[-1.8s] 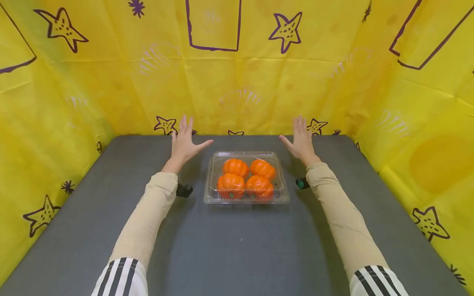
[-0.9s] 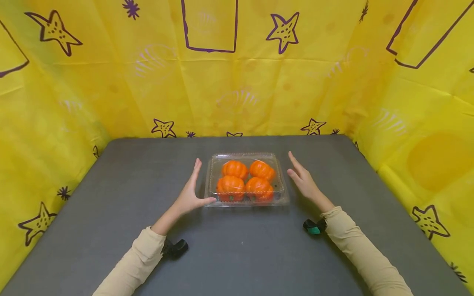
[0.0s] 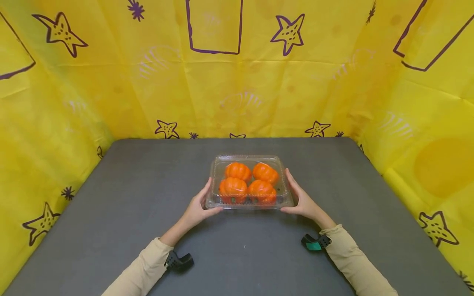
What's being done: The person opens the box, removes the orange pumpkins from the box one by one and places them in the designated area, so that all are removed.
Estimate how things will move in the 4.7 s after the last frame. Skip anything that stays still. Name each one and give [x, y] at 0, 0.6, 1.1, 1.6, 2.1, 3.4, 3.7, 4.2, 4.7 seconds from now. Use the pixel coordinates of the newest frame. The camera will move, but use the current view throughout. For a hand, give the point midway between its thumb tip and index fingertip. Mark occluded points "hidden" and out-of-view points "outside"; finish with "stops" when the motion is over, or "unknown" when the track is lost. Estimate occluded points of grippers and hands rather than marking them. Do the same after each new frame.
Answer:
left hand: [213, 195] [212, 196] [211, 196] [210, 196] [210, 196] [213, 205] stops
right hand: [282, 192] [280, 193] [280, 193] [281, 193] [284, 181] [274, 154] [278, 149] [286, 146] [267, 190]

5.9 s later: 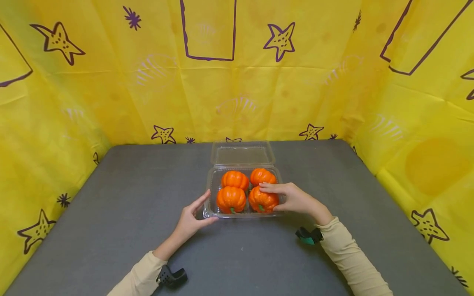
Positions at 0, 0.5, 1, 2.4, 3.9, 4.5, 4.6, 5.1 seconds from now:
small orange pumpkin: [263, 199] [267, 192] [271, 188] [288, 166] [296, 169] stops
right hand: [264, 202] [271, 195] [277, 190] [296, 165] [301, 168] [303, 170] [304, 169] [310, 152]

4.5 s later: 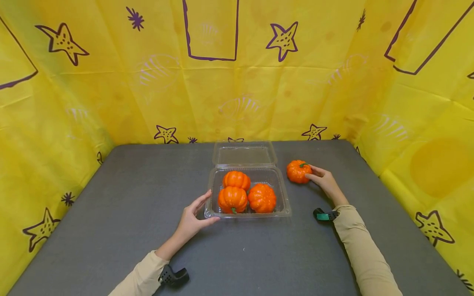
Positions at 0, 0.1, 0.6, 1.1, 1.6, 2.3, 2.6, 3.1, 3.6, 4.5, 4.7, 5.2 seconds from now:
small orange pumpkin: [262, 198] [262, 198] [262, 198] [262, 198] [262, 198] [261, 199] [262, 199] [263, 194] [265, 192] [263, 193] [265, 189] [276, 181]
right hand: [306, 170] [307, 169] [312, 153] [292, 157] [272, 180] [260, 200] [260, 200] [258, 199] [261, 196] [265, 193] [269, 188] [283, 180]

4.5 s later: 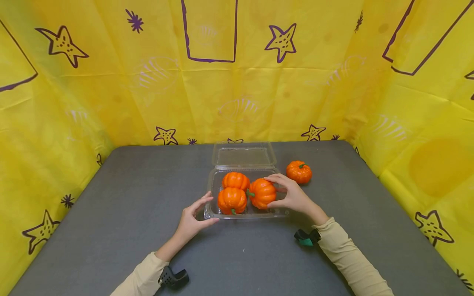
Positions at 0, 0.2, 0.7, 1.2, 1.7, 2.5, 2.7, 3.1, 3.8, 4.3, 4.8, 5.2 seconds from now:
small orange pumpkin: [262, 193] [264, 189] [275, 182] [304, 165] [325, 163] [330, 173] stops
right hand: [264, 194] [268, 189] [282, 181] [313, 164] [334, 166] [337, 176] [337, 176] [340, 177] [334, 155] [296, 149] [247, 176] [237, 189]

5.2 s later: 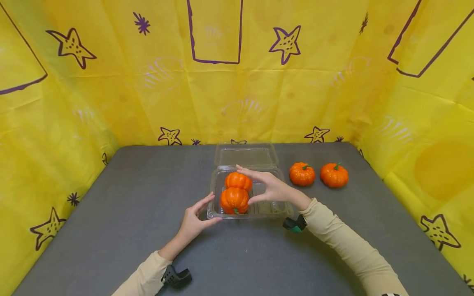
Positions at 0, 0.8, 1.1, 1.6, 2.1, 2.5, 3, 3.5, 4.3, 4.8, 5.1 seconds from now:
small orange pumpkin: [235, 201] [235, 201] [236, 200] [239, 198] [249, 191] [266, 186] [295, 186] [307, 195] [308, 198] [305, 193] [305, 193]
right hand: [240, 189] [236, 201] [237, 201] [242, 196] [253, 191] [271, 184] [302, 187] [312, 194] [315, 198] [299, 171] [258, 168]

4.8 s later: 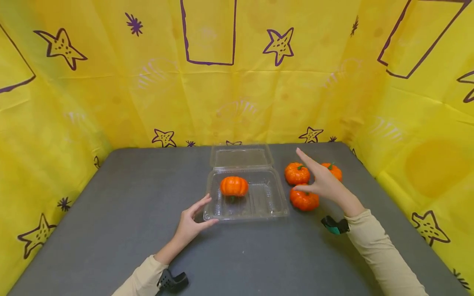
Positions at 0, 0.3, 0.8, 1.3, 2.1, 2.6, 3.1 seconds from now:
small orange pumpkin: [234, 187] [234, 187] [234, 187] [231, 186] [233, 177] [243, 172] [275, 170]
right hand: [294, 171] [254, 169] [237, 177] [231, 189] [234, 180] [246, 172] [282, 174]

